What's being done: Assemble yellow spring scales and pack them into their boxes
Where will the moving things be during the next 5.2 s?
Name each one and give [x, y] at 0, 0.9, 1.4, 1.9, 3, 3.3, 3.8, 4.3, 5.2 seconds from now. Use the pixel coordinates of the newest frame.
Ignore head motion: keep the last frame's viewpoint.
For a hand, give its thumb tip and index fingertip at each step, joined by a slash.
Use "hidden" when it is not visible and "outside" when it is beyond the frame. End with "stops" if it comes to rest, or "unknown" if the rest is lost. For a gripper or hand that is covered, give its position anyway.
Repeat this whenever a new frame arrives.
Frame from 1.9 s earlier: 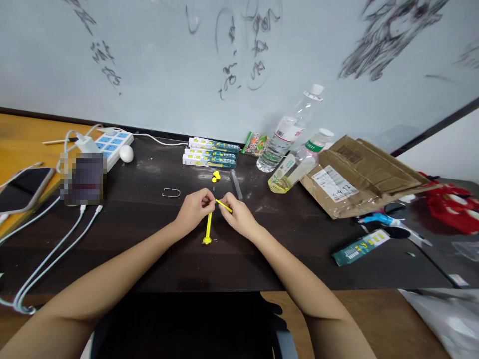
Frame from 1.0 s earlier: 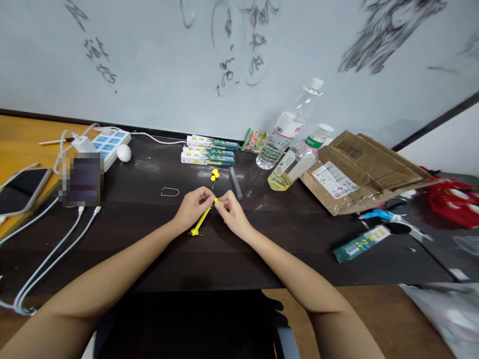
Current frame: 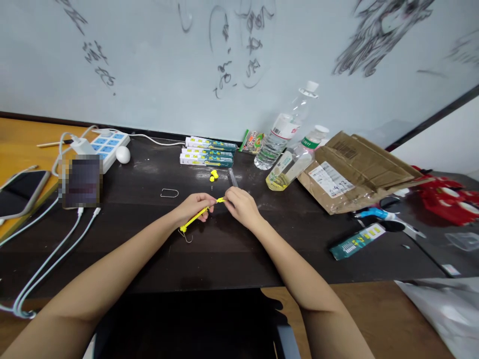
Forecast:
long yellow rod with hook and spring: [194, 218] [203, 212] [194, 205] [196, 210] [197, 213] [196, 214] [197, 213] [198, 215] [199, 222]
short yellow adjusting stem: [221, 200] [209, 180] [199, 179] [204, 179] [209, 180] [208, 181] [202, 184] [208, 182] [221, 197]
left hand: [218, 201]/[216, 203] [214, 194]/[216, 190] [199, 182]/[201, 189] [207, 186]/[207, 190] [210, 190]/[204, 195] [209, 190]/[205, 194] [207, 189]/[209, 192] [210, 191]/[210, 195] [220, 205]/[213, 207]
right hand: [224, 200]/[224, 205] [225, 201]/[221, 184] [219, 204]/[213, 200] [218, 205]/[213, 204] [220, 203]/[215, 201] [219, 202]/[214, 200] [219, 204]/[214, 202] [229, 192]/[230, 188] [226, 192]/[225, 184]

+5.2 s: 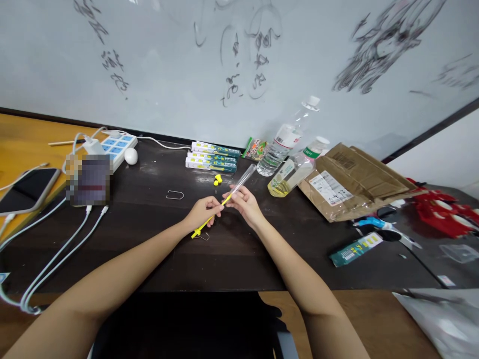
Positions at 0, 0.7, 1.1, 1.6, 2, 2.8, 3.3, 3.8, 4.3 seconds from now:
long yellow rod with hook and spring: [204, 224] [209, 220] [214, 222] [214, 220] [229, 203] [231, 199] [233, 197] stops
short yellow adjusting stem: [226, 200] [233, 198] [235, 194] [237, 193] [254, 185] [254, 176] [254, 174] stops
clear plastic scale tube: [241, 182] [241, 187] [238, 187] [240, 187] [249, 187] [244, 186] stops
left hand: [225, 208]/[219, 210] [221, 210]/[219, 194] [226, 208]/[222, 188] [226, 205]/[223, 193] [227, 208]/[226, 214] [222, 208]/[223, 215] [226, 215]/[218, 211] [226, 212]/[226, 221] [224, 211]/[221, 220]
right hand: [232, 196]/[231, 188] [225, 201]/[227, 199] [227, 201]/[227, 200] [229, 199]/[230, 198] [246, 186]/[246, 189] [232, 195]/[230, 196] [225, 201]/[226, 201] [228, 200]/[228, 200] [226, 200]/[231, 202]

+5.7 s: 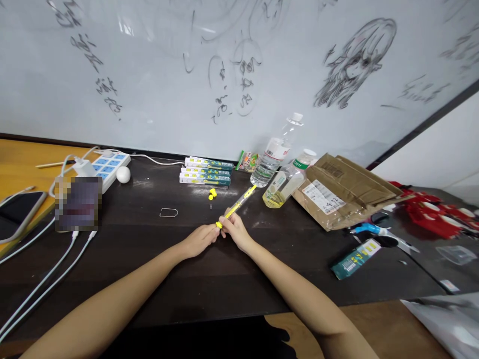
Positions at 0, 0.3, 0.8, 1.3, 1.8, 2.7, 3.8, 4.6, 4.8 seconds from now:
long yellow rod with hook and spring: [229, 213] [228, 212] [233, 219] [234, 218] [225, 222] [209, 225] [184, 252] [176, 251] [173, 253]
short yellow adjusting stem: [249, 191] [248, 190] [270, 213] [266, 206] [256, 207] [234, 209] [216, 224] [210, 214] [210, 214]
clear plastic scale tube: [237, 204] [237, 204] [250, 216] [250, 212] [239, 215] [219, 218] [197, 240] [186, 242] [180, 244]
left hand: [220, 228]/[220, 240] [220, 228]/[219, 238] [219, 223]/[219, 233] [220, 224]/[216, 237] [220, 225]/[215, 228] [204, 219]/[207, 221] [217, 231]/[220, 226] [207, 220]/[206, 222] [206, 220]/[206, 222]
right hand: [219, 218]/[226, 221] [217, 219]/[225, 221] [225, 216]/[228, 219] [225, 214]/[232, 220] [219, 218]/[224, 223] [242, 201]/[233, 205] [222, 215]/[222, 214] [218, 212]/[210, 206] [213, 208]/[209, 209]

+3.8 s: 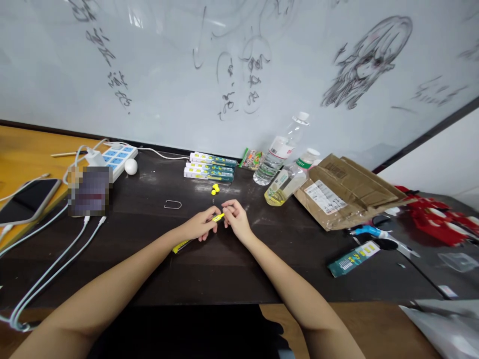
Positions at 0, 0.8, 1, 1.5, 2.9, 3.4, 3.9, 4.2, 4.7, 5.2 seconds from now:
long yellow rod with hook and spring: [186, 241] [179, 240] [176, 242] hidden hidden [192, 228] [196, 221] [199, 216] [203, 209] [203, 208]
short yellow adjusting stem: [218, 217] [212, 207] [212, 208] [216, 214] [215, 211] [219, 207] [224, 203] stops
clear plastic scale tube: [199, 231] [188, 232] [183, 234] hidden hidden [203, 219] [214, 209] [212, 209] [213, 207] [210, 205]
left hand: [218, 223]/[221, 220] [210, 213]/[208, 215] [208, 213]/[208, 215] [213, 216]/[212, 221] [214, 213]/[212, 218] [216, 209]/[213, 214] [213, 211]/[217, 209] [212, 213]/[212, 216] [210, 210]/[215, 205] [201, 199]/[202, 209]
right hand: [223, 209]/[224, 208] [220, 207]/[213, 200] [215, 202]/[212, 203] [218, 207]/[222, 205] [218, 208]/[217, 208] [224, 203]/[224, 204] [233, 196]/[232, 198] stops

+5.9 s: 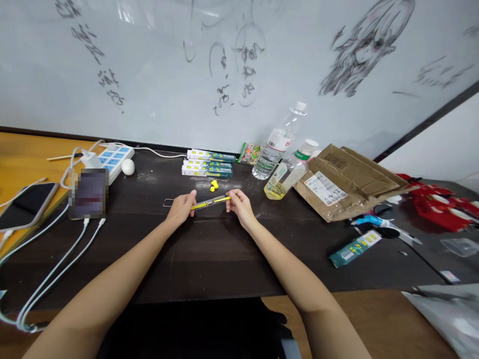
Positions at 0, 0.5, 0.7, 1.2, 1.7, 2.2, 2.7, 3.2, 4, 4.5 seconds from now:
yellow end cap: [215, 183] [214, 183] [217, 183] [229, 192] [228, 193] [226, 194] stops
left hand: [195, 191]/[195, 209] [191, 189]/[192, 207] [190, 189]/[191, 207] [191, 190]/[192, 207] [195, 191]/[194, 208] [194, 191]/[194, 208] [196, 192]/[195, 209] [200, 194]/[197, 208] [209, 205]/[205, 206] [208, 205]/[204, 205]
right hand: [230, 193]/[228, 196] [216, 184]/[215, 180] [213, 183]/[216, 184] [233, 191]/[235, 194] [231, 192]/[235, 194] [228, 197]/[228, 191] [228, 195]/[229, 198] [229, 194]/[229, 197] stops

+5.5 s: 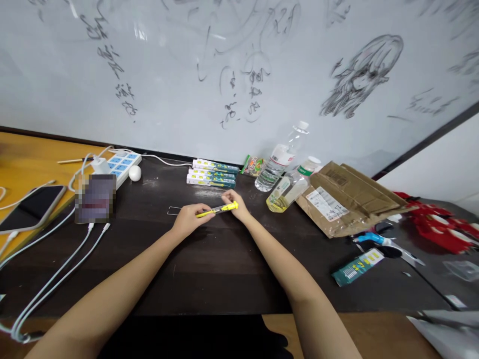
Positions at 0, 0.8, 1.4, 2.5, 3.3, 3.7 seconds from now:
right hand: [223, 196]/[222, 195] [242, 210]/[241, 208] [242, 206]/[245, 216] [241, 208]/[244, 216] [246, 207]/[240, 209] [240, 208]/[243, 217]

